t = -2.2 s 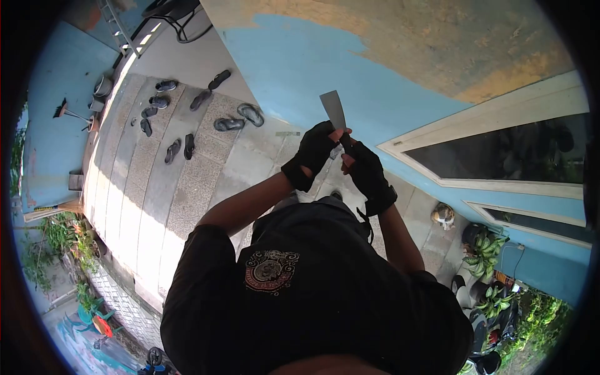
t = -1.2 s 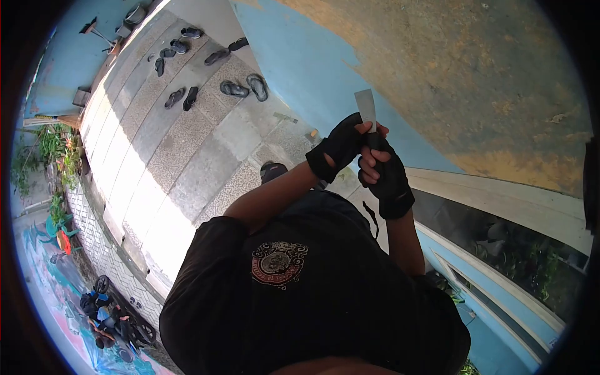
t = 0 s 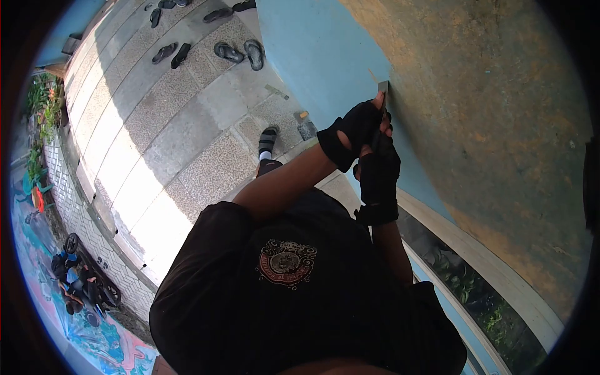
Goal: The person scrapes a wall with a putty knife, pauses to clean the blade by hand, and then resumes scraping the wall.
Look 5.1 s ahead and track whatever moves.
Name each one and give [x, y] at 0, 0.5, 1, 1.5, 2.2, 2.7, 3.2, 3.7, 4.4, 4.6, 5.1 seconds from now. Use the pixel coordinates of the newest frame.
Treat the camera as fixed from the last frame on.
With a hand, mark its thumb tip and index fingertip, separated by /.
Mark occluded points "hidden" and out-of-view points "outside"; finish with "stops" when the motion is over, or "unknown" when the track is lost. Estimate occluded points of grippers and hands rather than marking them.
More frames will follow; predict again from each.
metal putty knife with black handle: [382, 109] [379, 99] [382, 99] [383, 100] [375, 96] [394, 107] [390, 108] [393, 109] [391, 108] [389, 103] [390, 111]
left hand: [377, 93]/[386, 115] [375, 86]/[381, 111] [378, 87]/[385, 112] [376, 85]/[382, 108] [370, 80]/[378, 102] [390, 90]/[396, 118] [384, 86]/[388, 114] [385, 86]/[387, 116] [388, 92]/[390, 122] [385, 86]/[388, 115] [384, 89]/[386, 117]
right hand: [364, 148]/[368, 136] [366, 142]/[369, 132] [366, 144]/[371, 129] [362, 144]/[370, 126] [356, 136]/[359, 128] [374, 151]/[379, 135] [371, 142]/[377, 125] [371, 145]/[376, 126] [374, 149]/[378, 133] [370, 145]/[375, 128] [369, 145]/[377, 127]

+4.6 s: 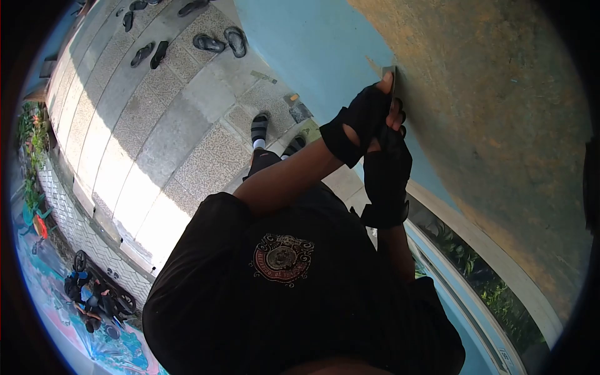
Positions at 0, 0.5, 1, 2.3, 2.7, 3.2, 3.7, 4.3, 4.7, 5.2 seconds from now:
metal putty knife with black handle: [391, 94] [392, 102] [384, 99] [397, 104] [417, 126] [381, 123] [418, 154] [302, 65] [368, 126] [400, 117]
left hand: [385, 75]/[390, 108] [384, 78]/[388, 110] [377, 73]/[381, 104] [328, 98]/[333, 108] [295, 98]/[298, 103] [304, 151]/[311, 154] [275, 171]/[282, 172] [249, 102]/[257, 106] [321, 109]/[329, 113] [395, 102]/[404, 126]
right hand: [372, 141]/[377, 122] [371, 141]/[378, 120] [365, 135]/[373, 116] [381, 141]/[390, 115] [397, 158]/[398, 135] [386, 139]/[382, 136] [413, 177]/[409, 161] [299, 94]/[304, 78] [345, 161]/[359, 134] [377, 159]/[383, 131]

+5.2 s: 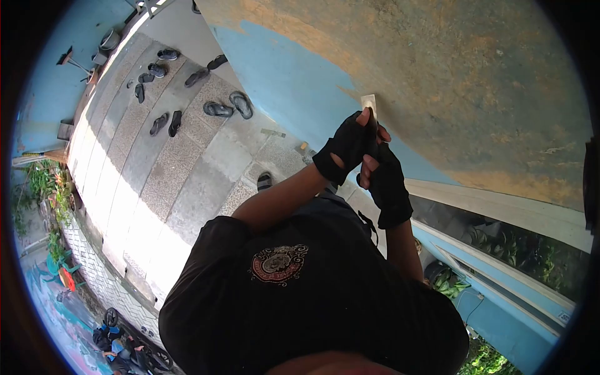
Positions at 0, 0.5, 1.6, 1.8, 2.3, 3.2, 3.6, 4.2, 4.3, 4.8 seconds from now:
metal putty knife with black handle: [372, 120] [369, 112] [367, 111] [369, 112] [365, 108] [360, 108] [365, 113] [355, 108] [351, 106] [345, 102]
left hand: [363, 109]/[380, 127] [356, 96]/[369, 116] [357, 97]/[368, 119] [359, 98]/[369, 120] [356, 94]/[368, 117] [352, 93]/[364, 118] [352, 95]/[364, 114] [346, 93]/[357, 111] [343, 92]/[355, 109] [336, 87]/[347, 104]
right hand: [364, 157]/[364, 136] [367, 148]/[367, 136] [364, 143]/[364, 138] [363, 144]/[364, 137] [362, 141]/[361, 142] [359, 138]/[358, 143] [356, 134]/[356, 139] [349, 133]/[349, 135] [348, 133]/[348, 135] [341, 125]/[341, 130]

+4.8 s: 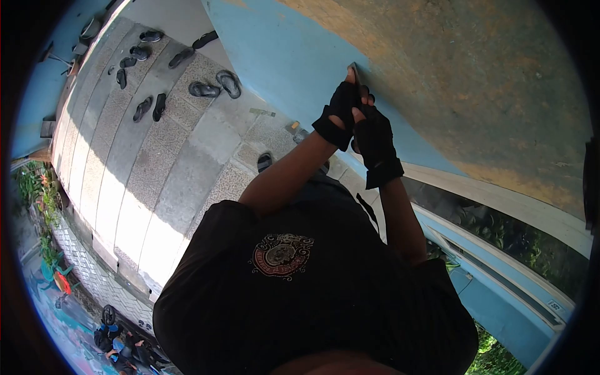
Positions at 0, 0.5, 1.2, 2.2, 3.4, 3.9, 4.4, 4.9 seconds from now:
metal putty knife with black handle: [357, 85] [306, 114] [300, 137] [365, 154] [314, 128] [320, 133] [311, 137] [302, 108]
left hand: [347, 69]/[358, 87] [293, 81]/[308, 101] [291, 109]/[303, 128] [345, 146]/[350, 147] [274, 112]/[283, 119] [281, 134]/[294, 135] [274, 160]/[283, 154] [250, 128]/[264, 122]
right hand: [354, 110]/[352, 115] [340, 187]/[340, 161] [317, 235]/[303, 226] [343, 185]/[343, 178] [305, 146]/[304, 143] [307, 156]/[307, 151] [301, 160]/[300, 155] [281, 126]/[288, 119]

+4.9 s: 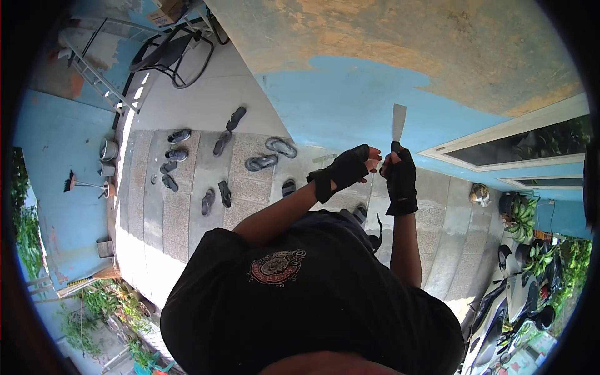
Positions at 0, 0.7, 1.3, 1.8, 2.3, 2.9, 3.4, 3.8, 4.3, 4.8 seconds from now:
metal putty knife with black handle: [397, 131] [350, 122] [358, 127] [369, 133] [372, 151] [348, 144] [281, 108] [279, 95] [289, 82] [298, 84]
white cigarette: hidden [325, 154] [331, 143] [336, 133] hidden hidden hidden hidden [289, 99] [269, 94]
left hand: [374, 163]/[377, 155] [329, 160]/[333, 152] [346, 157]/[351, 142] [325, 149]/[339, 138] [325, 163]/[337, 162] [333, 149]/[349, 152] [291, 98]/[293, 120] [289, 87]/[289, 100] [299, 74]/[299, 86] [265, 88]/[280, 90]
right hand: [391, 152]/[390, 145] [333, 140]/[336, 132] [339, 142]/[341, 135] [345, 133]/[348, 129] [343, 153]/[348, 150] [324, 155]/[327, 156] [258, 121]/[260, 124] [254, 114]/[274, 111] [261, 97]/[287, 87] [271, 96]/[297, 87]

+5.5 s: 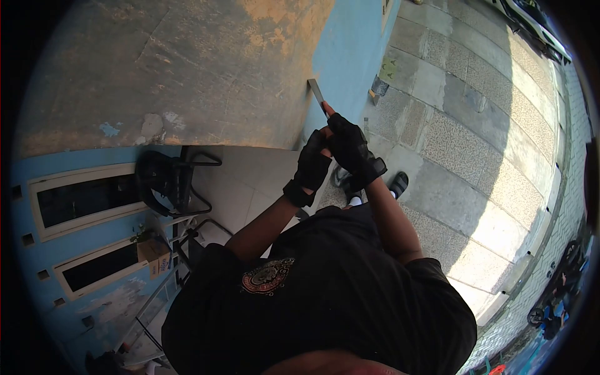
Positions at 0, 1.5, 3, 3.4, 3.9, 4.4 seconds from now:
metal putty knife with black handle: [321, 100] [462, 142] [568, 173] [573, 127] hidden [554, 51]
left hand: [332, 141]/[335, 126] [411, 132]/[416, 110] [560, 131]/[560, 134] [562, 91]/[561, 98] unknown
right hand: [328, 132]/[326, 102] [447, 171]/[463, 144] [562, 183]/[566, 178] [570, 139]/[572, 132] unknown

